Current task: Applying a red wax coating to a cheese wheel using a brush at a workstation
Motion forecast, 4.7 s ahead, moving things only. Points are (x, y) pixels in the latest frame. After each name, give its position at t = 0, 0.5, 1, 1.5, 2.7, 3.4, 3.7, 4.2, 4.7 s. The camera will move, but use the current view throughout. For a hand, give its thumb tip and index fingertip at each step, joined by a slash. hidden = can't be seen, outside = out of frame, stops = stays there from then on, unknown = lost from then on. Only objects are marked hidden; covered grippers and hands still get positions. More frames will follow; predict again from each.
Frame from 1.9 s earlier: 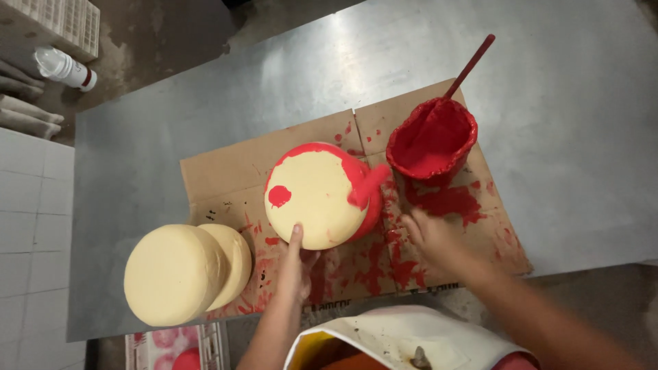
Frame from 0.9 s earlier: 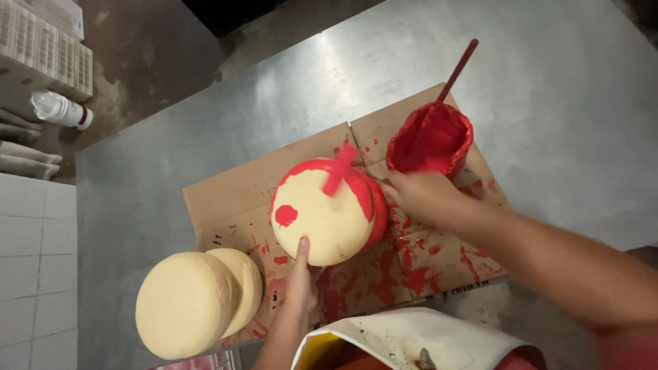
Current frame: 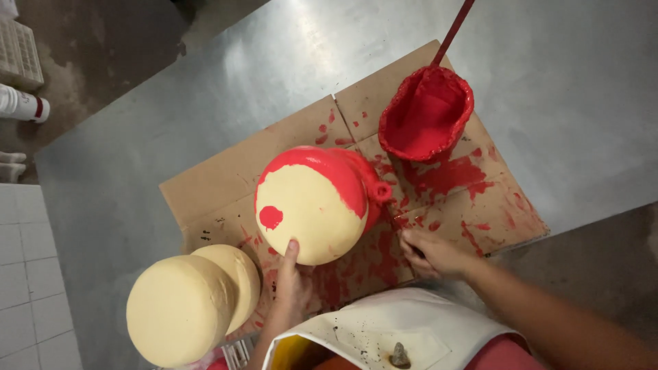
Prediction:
small red paint roller with black handle: (380, 192) (371, 210) (370, 205) (409, 175) (377, 200) (375, 200) (369, 139) (355, 139) (334, 152)
cheese wheel with red coating: (311, 207) (308, 212) (309, 207) (311, 206) (310, 207) (312, 202) (321, 187) stops
left hand: (295, 242)/(297, 225) (292, 252)/(302, 228) (289, 243)/(291, 223) (289, 231)/(297, 223) (285, 237)/(292, 227) (286, 222)/(296, 220) (314, 211)/(329, 217) (320, 231)/(326, 220) (334, 266)/(330, 257)
right hand: (404, 232)/(409, 253) (405, 256)/(409, 258) (400, 245)/(409, 263) (429, 226)/(428, 213) (410, 238)/(407, 243) (418, 229)/(424, 235) (405, 176)/(402, 180) (398, 177)/(403, 178) (378, 186)/(390, 182)

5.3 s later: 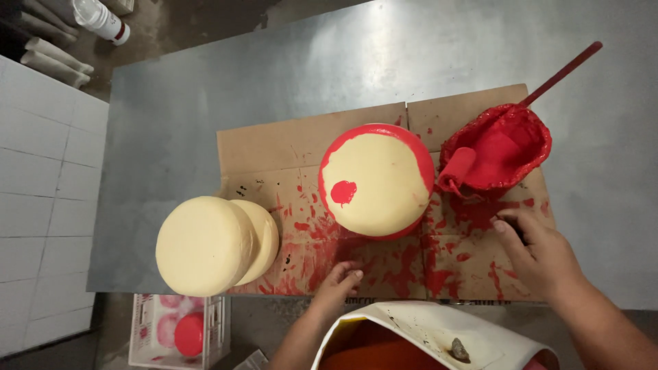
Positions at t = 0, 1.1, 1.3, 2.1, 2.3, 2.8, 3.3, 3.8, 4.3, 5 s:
small red paint roller with black handle: (456, 172) (486, 160) (491, 144) (529, 136) (503, 160) (443, 175) (440, 180) (432, 164) (433, 158) (433, 187)
left hand: (359, 273)/(359, 266) (351, 281)/(354, 274) (351, 281)/(354, 273) (363, 280)/(364, 275) (360, 280)/(361, 273) (347, 258)/(343, 251) (314, 227)/(335, 229) (302, 224)/(327, 227) (287, 191)/(316, 194) (289, 180)/(317, 191)
right hand: (500, 226)/(497, 220) (518, 171)/(521, 167) (542, 167)/(551, 169) (552, 191)/(537, 186) (538, 220)/(520, 217) (467, 222)/(459, 225) (458, 228)/(447, 232) (446, 205)/(438, 212) (448, 205)/(441, 203) (443, 239)/(437, 236)

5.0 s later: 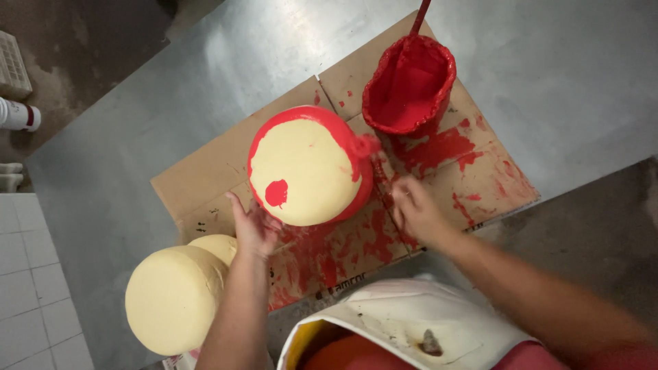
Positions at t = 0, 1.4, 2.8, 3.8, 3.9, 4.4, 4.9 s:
small red paint roller with black handle: (366, 148) (380, 165) (390, 173) (379, 195) (383, 185) (374, 185) (365, 189)
left hand: (228, 200)/(265, 197) (286, 267)/(309, 260) (303, 288)/(314, 277) (303, 288)/(312, 277) (303, 288)/(313, 277) (309, 288)/(318, 278) (309, 291)/(317, 279)
right hand: (396, 193)/(390, 192) (415, 203)/(418, 209) (422, 216)/(422, 216) (433, 209)/(430, 216) (438, 199)/(434, 205) (430, 194)/(423, 191) (418, 188)/(418, 175)

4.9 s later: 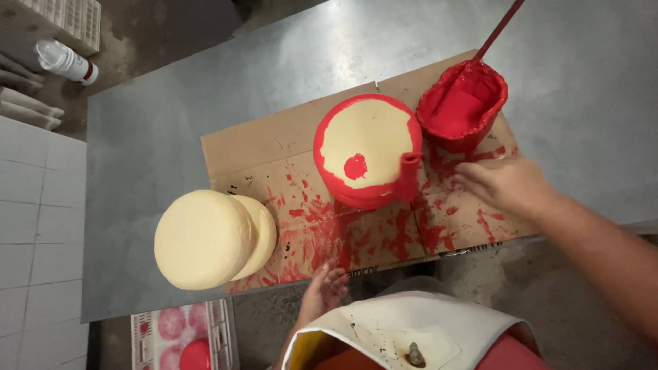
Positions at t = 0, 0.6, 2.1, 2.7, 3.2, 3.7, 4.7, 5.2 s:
small red paint roller with black handle: (409, 175) (414, 178) (423, 157) (401, 185) (424, 141) (422, 159) (378, 161) (349, 153)
left hand: (326, 267)/(334, 260) (331, 264)/(339, 259) (336, 259)/(344, 255) (340, 255)/(347, 251) (342, 252)/(348, 248) (349, 248)/(353, 245) (351, 259)/(356, 254) (354, 258)/(359, 253)
right hand: (461, 181)/(462, 170) (463, 181)/(468, 173) (470, 165)/(483, 174) (449, 187)/(470, 188) (472, 148)/(493, 149) (464, 189)/(486, 191) (453, 149)/(417, 150) (404, 144)/(385, 141)

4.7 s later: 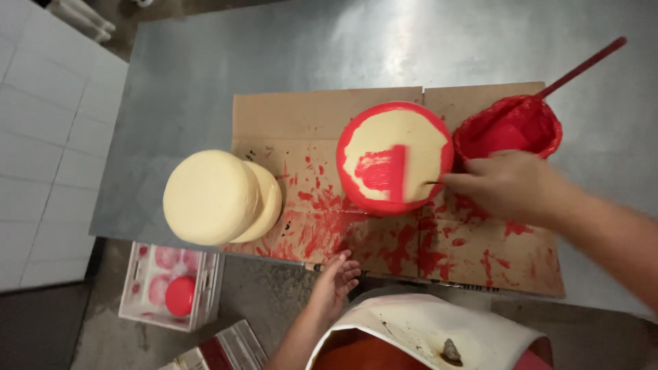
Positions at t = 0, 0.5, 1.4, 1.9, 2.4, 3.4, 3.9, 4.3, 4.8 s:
small red paint roller with black handle: (398, 174) (371, 157) (384, 122) (431, 130) (457, 151) (438, 167) (374, 151) (343, 153) (335, 167)
left hand: (342, 257)/(348, 253) (345, 257)/(351, 253) (336, 255)/(342, 253) (325, 261)/(328, 260) (331, 254)/(336, 251) (331, 253)/(333, 251) (319, 251)/(325, 250) (323, 244)/(329, 243) (322, 245)/(328, 243)
right hand: (478, 186)/(441, 175) (429, 166)/(411, 156) (428, 126)/(441, 135) (481, 153)/(485, 141) (484, 201)/(482, 208) (482, 202)/(512, 208) (414, 171)/(446, 180) (392, 179)/(397, 179) (375, 173)/(406, 180)

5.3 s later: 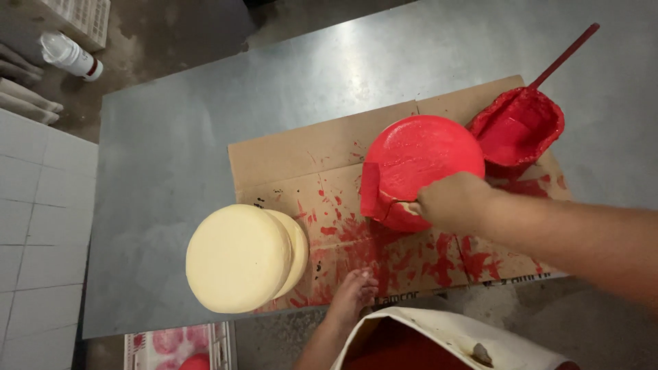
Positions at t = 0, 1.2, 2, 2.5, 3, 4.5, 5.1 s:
small red paint roller with black handle: (370, 191) (409, 203) (442, 183) (449, 176) (472, 169) (436, 218) (417, 213)
left hand: (366, 273)/(367, 275) (367, 273)/(370, 271) (367, 273)/(369, 271) (369, 271)/(370, 269) (371, 274)/(372, 271) (363, 283)/(365, 279) (360, 287)/(363, 282)
right hand: (438, 201)/(412, 213) (455, 235)/(479, 234) (479, 219)/(500, 241) (479, 220)/(496, 244) (477, 217)/(484, 242) (458, 267)/(472, 286) (438, 259)/(458, 272)

